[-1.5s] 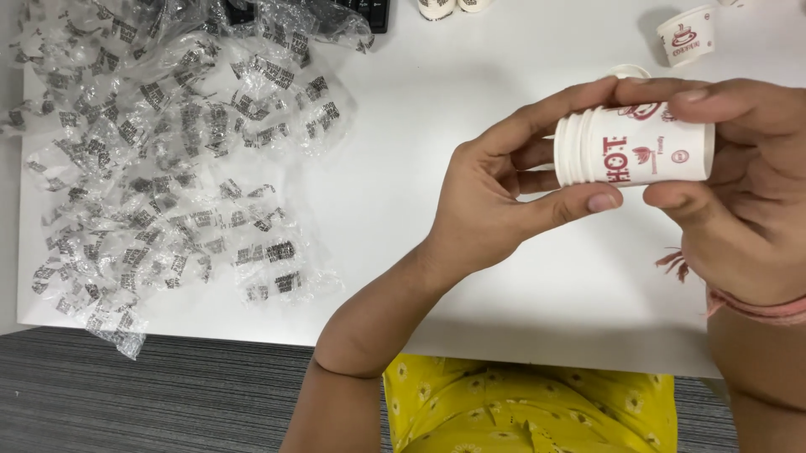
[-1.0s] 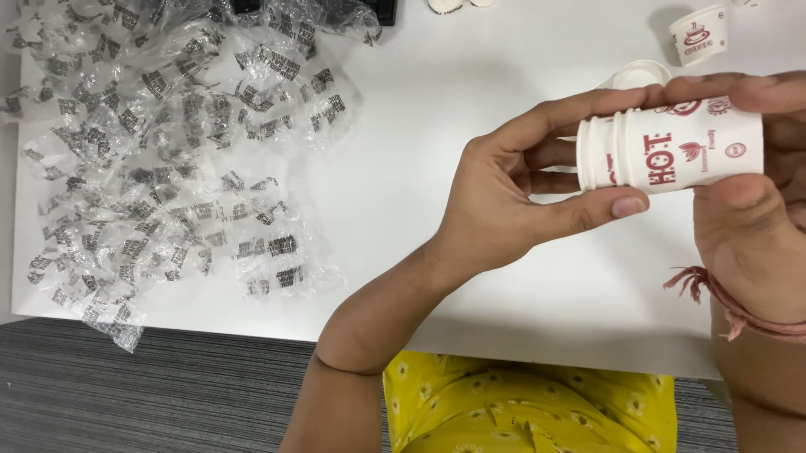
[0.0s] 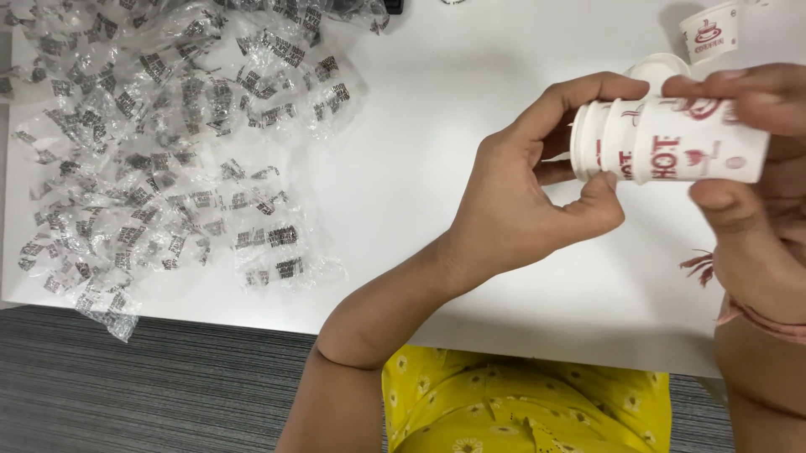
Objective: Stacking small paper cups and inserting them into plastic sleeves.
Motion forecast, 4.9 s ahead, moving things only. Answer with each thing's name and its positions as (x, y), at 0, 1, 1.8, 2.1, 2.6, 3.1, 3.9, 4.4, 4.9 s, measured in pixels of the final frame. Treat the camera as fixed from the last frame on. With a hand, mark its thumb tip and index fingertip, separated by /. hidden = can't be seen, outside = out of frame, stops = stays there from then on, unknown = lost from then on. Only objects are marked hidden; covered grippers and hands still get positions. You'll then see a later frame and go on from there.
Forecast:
short stack of paper cups: (667, 141) (636, 88) (546, 26) (462, 10) (330, 59) (500, 34) (457, 107) (443, 96) (428, 86)
long stack of paper cups: (659, 72) (659, 72) (659, 72) (659, 72) (402, 126) (495, 106) (602, 124) (616, 106) (568, 99)
left hand: (609, 188)/(626, 98) (603, 149)/(596, 65) (542, 77)/(518, 15) (469, 62)/outside (323, 57)/(309, 39) (477, 67)/(468, 9) (464, 119)/(453, 75) (528, 153)/(501, 21) (561, 97)/(573, 36)
right hand: (705, 181)/(739, 98) (625, 141)/(702, 20) (662, 76)/(651, 50) (562, 144)/(570, 82) (461, 149)/(448, 96) (510, 144)/(531, 91) (538, 176)/(561, 127) (535, 177)/(556, 125) (556, 186)/(617, 124)

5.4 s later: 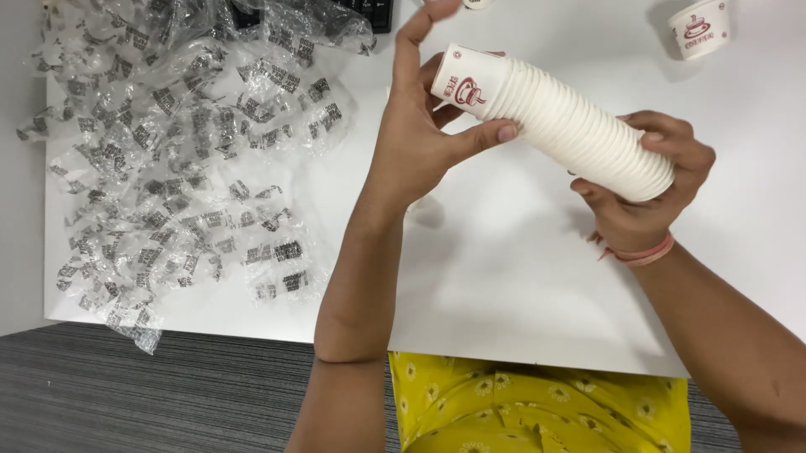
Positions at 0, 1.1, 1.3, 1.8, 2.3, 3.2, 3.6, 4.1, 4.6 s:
long stack of paper cups: (554, 122) (568, 151) (571, 153) (670, 137) (680, 135) (682, 109) (668, 119) (704, 115) (697, 132)
short stack of paper cups: hidden hidden hidden hidden hidden (564, 219) (558, 202) (523, 165) hidden
left hand: (518, 133)/(468, 3) (522, 183)/(529, 118) (528, 179)/(532, 110) (583, 176)/(579, 107) (580, 180)/(579, 113) (589, 255)/(601, 183) (568, 234)/(584, 156) (507, 186)/(518, 138) (585, 179)/(590, 74)
right hand: (571, 184)/(658, 138) (631, 183)/(646, 93) (642, 180)/(655, 64) (602, 173)/(619, 115) (603, 171)/(622, 110) (647, 132)/(667, 89) (641, 139)/(660, 85) (638, 124)/(678, 74) (598, 159)/(636, 95)

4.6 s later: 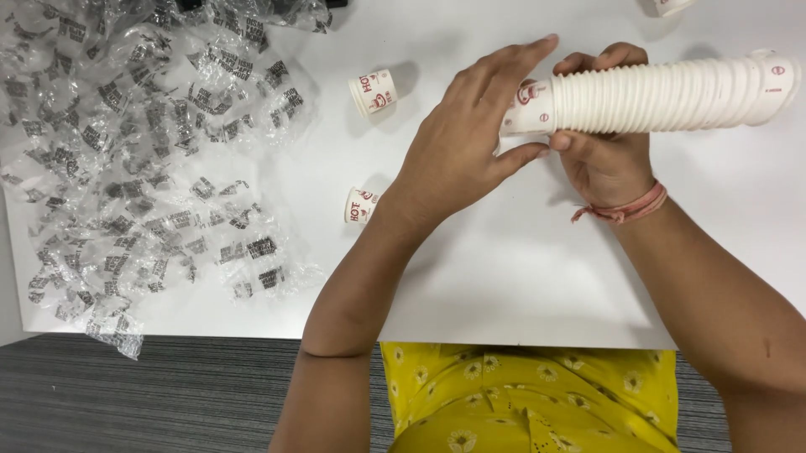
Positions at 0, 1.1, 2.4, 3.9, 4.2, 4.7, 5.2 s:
long stack of paper cups: (642, 99) (634, 124) (620, 126) (662, 106) stops
left hand: (551, 154)/(547, 40) (544, 157)/(567, 87) (551, 168)/(554, 88) (540, 168)/(540, 103) stops
right hand: (560, 132)/(599, 60) (570, 152)/(591, 85) (564, 160)/(581, 96) (599, 136)/(606, 72) stops

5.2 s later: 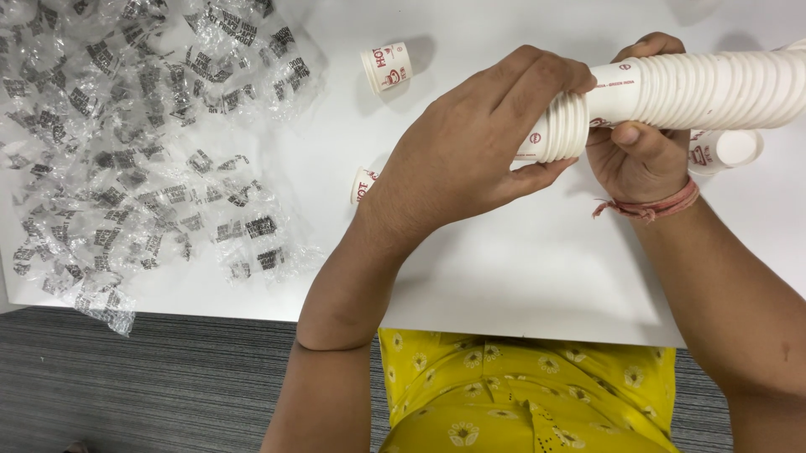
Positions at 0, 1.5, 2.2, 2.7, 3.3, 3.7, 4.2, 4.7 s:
long stack of paper cups: (695, 91) (644, 87) (579, 132) (591, 116) (655, 102) (653, 135) (638, 114) (623, 113)
short stack of paper cups: (552, 130) (509, 138) hidden hidden hidden (468, 109) (468, 109) hidden
left hand: (566, 158)/(577, 83) (473, 125)/(504, 105) (447, 156)/(463, 150) (476, 152)/(530, 80) (601, 178)/(618, 30) (623, 185)/(614, 27) (606, 168)/(601, 54) (589, 162)/(591, 74)
right hand: (627, 123)/(636, 53) (584, 123)/(586, 66) (543, 178)/(536, 126) (548, 164)/(543, 110) (593, 152)/(610, 79) (597, 191)/(603, 114) (590, 193)/(646, 31) (605, 166)/(681, 59)

